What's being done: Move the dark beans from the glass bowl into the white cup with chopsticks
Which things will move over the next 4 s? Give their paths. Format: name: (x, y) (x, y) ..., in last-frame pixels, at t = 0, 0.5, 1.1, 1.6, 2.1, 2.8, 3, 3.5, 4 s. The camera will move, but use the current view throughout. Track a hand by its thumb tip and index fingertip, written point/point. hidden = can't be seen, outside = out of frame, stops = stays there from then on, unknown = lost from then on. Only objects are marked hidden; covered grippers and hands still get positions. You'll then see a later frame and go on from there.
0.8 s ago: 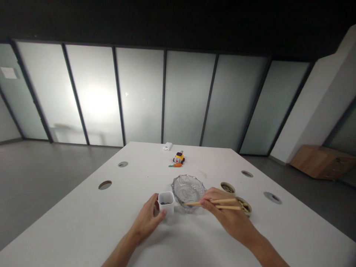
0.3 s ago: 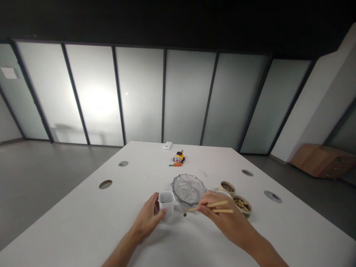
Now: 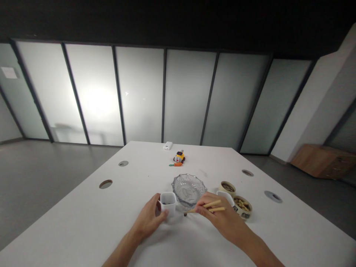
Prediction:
white square cup of dark beans: (168, 203) (169, 205) (170, 206) (186, 219) (222, 219) (225, 206) stops
pair of wooden chopsticks: (206, 209) (201, 216) (217, 207) (247, 224) (275, 247) (272, 227) (270, 227) (260, 224) (212, 194)
small dark bean: (185, 214) (185, 214) (186, 203) hidden hidden hidden hidden hidden hidden
left hand: (169, 209)/(164, 208) (168, 210)/(164, 209) (170, 212)/(166, 210) (182, 231)/(182, 216) (222, 229)/(211, 217) (221, 215)/(215, 202) (221, 216)/(215, 199) (172, 187)/(167, 185) (180, 193)/(176, 186)
right hand: (193, 204)/(197, 216) (188, 212)/(191, 226) (201, 201)/(201, 214) (230, 214)/(225, 217) (274, 239)/(263, 233) (271, 218)/(260, 213) (265, 218)/(255, 212) (255, 216)/(245, 210) (207, 192)/(204, 196)

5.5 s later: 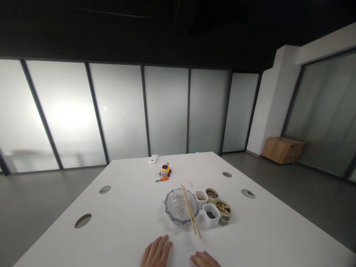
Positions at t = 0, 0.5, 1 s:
left hand: (171, 260)/(173, 244) outside/(169, 257) outside/(169, 256)

